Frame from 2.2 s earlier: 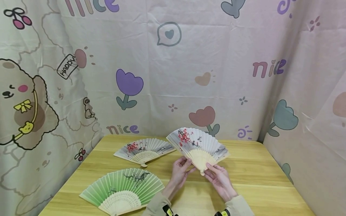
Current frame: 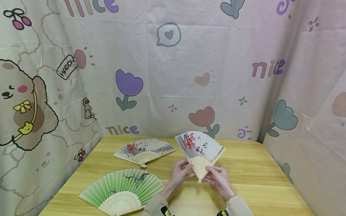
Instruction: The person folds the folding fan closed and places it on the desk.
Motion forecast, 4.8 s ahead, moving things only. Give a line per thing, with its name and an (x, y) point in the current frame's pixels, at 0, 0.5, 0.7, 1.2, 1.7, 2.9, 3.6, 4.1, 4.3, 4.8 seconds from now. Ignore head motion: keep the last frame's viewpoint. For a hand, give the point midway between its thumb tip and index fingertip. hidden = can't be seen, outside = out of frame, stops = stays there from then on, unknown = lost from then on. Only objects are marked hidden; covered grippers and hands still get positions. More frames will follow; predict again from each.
gray folding fan with red blossoms: (200, 152) (198, 154) (198, 154) (198, 155) (198, 156) (196, 159) (197, 159) (195, 161) stops
right hand: (202, 170) (201, 171) (200, 171) (199, 172) (199, 173) (198, 177) (199, 176) (197, 178) stops

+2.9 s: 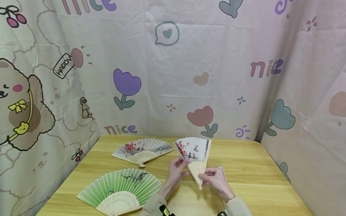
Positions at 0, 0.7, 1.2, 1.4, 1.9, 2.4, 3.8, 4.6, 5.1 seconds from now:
gray folding fan with red blossoms: (195, 158) (195, 159) (194, 161) (194, 162) (194, 162) (194, 162) (191, 163) stops
right hand: (196, 176) (197, 175) (196, 178) (195, 179) (195, 178) (195, 179) (193, 183) (192, 186) (192, 186)

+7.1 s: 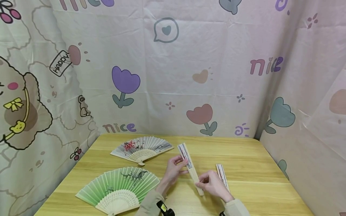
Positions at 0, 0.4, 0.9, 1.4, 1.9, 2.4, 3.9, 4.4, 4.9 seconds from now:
gray folding fan with red blossoms: (190, 166) (191, 168) (194, 172) (200, 178) (205, 182) (208, 184) (211, 187) stops
left hand: (185, 161) (187, 161) (188, 161) (191, 160) (197, 163) (200, 167) (202, 172) (199, 169) (195, 163)
right hand: (193, 188) (193, 186) (196, 190) (203, 196) (207, 199) (209, 200) (214, 201) (213, 196) (204, 187)

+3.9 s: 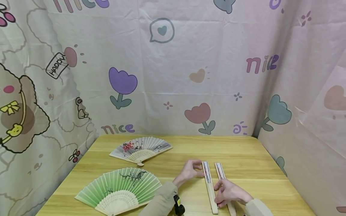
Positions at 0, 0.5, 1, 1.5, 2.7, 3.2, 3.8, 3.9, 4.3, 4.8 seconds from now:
left hand: (201, 171) (198, 168) (194, 162) (186, 157) (109, 172) (92, 183) (83, 190) stops
right hand: (213, 200) (212, 194) (203, 185) (188, 179) (158, 186) (156, 190) stops

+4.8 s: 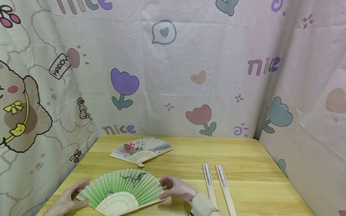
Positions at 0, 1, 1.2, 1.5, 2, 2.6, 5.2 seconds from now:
green folding fan: (120, 191) (121, 192) (121, 192) (120, 190) (123, 183) (126, 179) (166, 155)
left hand: (85, 191) (84, 190) (83, 188) (81, 186) (80, 182) (81, 181) (133, 164)
right hand: (156, 192) (156, 193) (156, 192) (156, 191) (159, 188) (164, 185) (175, 170)

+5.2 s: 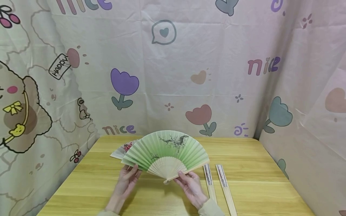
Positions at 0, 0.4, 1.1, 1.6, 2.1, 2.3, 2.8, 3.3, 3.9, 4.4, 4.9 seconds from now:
green folding fan: (167, 155) (169, 154) (170, 152) (171, 152) (172, 154) (172, 154) (172, 155) (171, 158) (172, 159) (173, 159) (172, 161)
left hand: (133, 164) (147, 168) (149, 166) (152, 167) (153, 168) (154, 168) (154, 168) (155, 168) stops
right hand: (175, 170) (177, 170) (183, 171) (183, 170) (183, 171) (182, 171) (181, 172) (180, 174) (179, 175) stops

